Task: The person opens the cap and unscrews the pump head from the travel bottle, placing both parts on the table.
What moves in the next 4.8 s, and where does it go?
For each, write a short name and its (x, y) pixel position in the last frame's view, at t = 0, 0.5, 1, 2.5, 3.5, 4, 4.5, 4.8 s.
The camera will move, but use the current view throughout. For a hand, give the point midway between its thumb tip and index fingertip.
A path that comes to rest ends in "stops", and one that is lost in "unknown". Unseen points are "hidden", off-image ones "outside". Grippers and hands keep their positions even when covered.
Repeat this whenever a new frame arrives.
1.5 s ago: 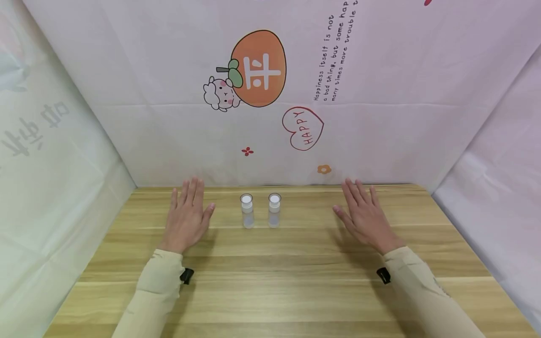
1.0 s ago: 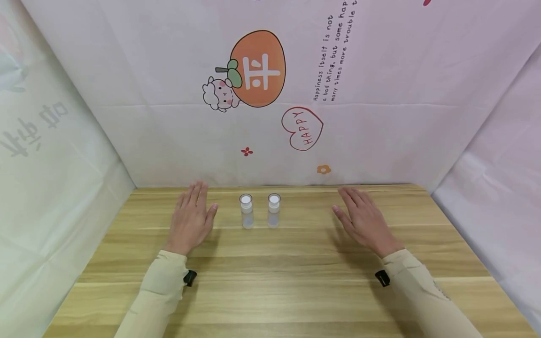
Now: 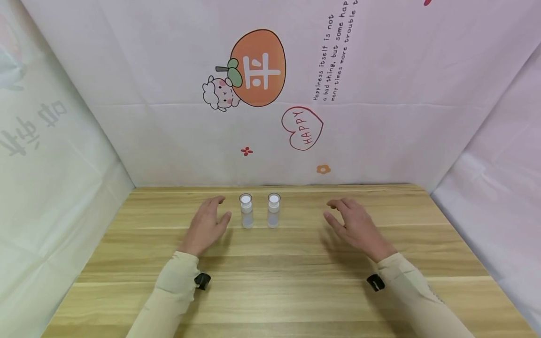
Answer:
clear travel bottle body: (248, 219) (248, 219) (248, 219) (247, 218) (255, 217) (264, 219) (272, 225) (275, 227)
clear plastic cap: (246, 202) (246, 202) (246, 202) (251, 202) (275, 210) (287, 217) (293, 225) (296, 227)
white pump head: (246, 205) (246, 205) (246, 205) (250, 205) (272, 211) (284, 217) (290, 225) (292, 227)
left hand: (233, 205) (244, 210) (251, 211) (257, 212) (272, 216) (280, 219) (285, 226) (286, 228)
right hand: (332, 210) (326, 214) (321, 218) (309, 224) (303, 227) (301, 227) (298, 228) (297, 230)

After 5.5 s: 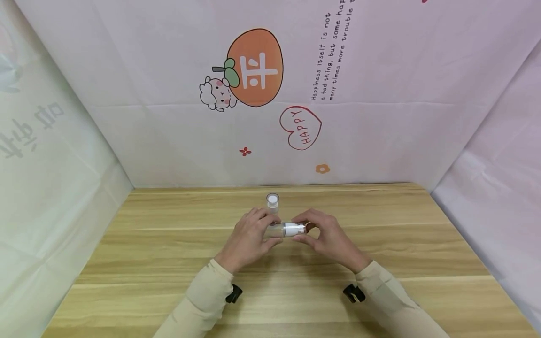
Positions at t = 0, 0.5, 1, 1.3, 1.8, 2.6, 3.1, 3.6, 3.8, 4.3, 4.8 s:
clear plastic cap: (297, 229) (298, 228) (298, 226) (298, 226) (299, 224) (300, 226) (300, 227) (301, 227) (302, 229) (306, 229) (314, 226)
right hand: (297, 232) (298, 231) (300, 230) (300, 230) (302, 227) (301, 229) (300, 230) (301, 231) (302, 232) (306, 232) (315, 227)

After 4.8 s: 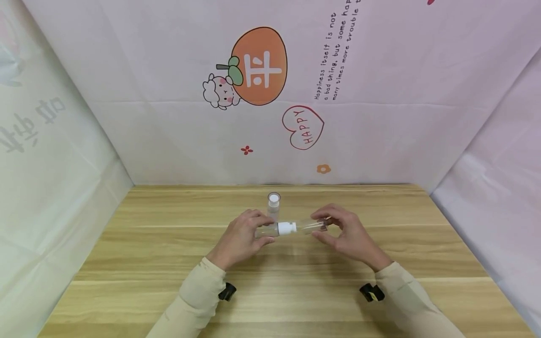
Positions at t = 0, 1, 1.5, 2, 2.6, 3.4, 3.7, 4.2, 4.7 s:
clear travel bottle body: (267, 230) (271, 238) (271, 239) (271, 239) (272, 241) (272, 239) (271, 237) (272, 234) (273, 233)
clear plastic cap: (316, 225) (350, 217) (362, 217) (367, 218) stops
white pump head: (287, 228) (291, 237) (291, 238) (291, 239) (291, 240) (292, 238) (291, 237) (290, 232) (292, 231)
right hand: (317, 227) (347, 215) (363, 212) (369, 215) (368, 217) (369, 213) (370, 209) (364, 206) (348, 211)

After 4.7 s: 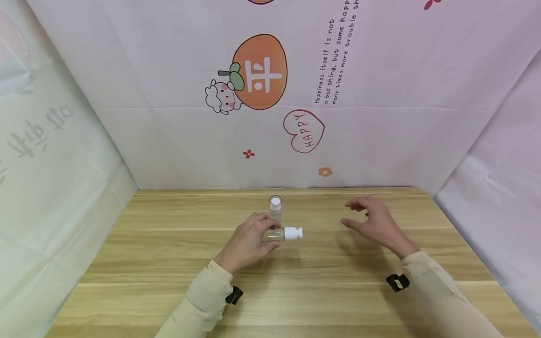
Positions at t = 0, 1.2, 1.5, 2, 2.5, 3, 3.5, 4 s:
right hand: (349, 214) (320, 228) (315, 230) (306, 234) stops

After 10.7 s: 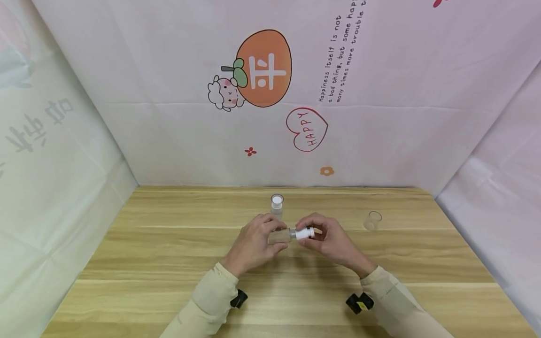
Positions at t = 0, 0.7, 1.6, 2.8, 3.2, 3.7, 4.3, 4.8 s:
clear travel bottle body: (278, 237) (271, 233) (263, 232) (262, 232) (261, 231) (261, 232) (255, 230) (242, 222)
white pump head: (304, 234) (314, 228) (310, 222) (304, 220) stops
left hand: (293, 238) (284, 236) (276, 234) (275, 233) (275, 233) (274, 233) (269, 231) (254, 221)
right hand: (303, 237) (311, 228) (311, 223) (306, 220) (305, 221) (305, 221) (305, 221) (309, 223)

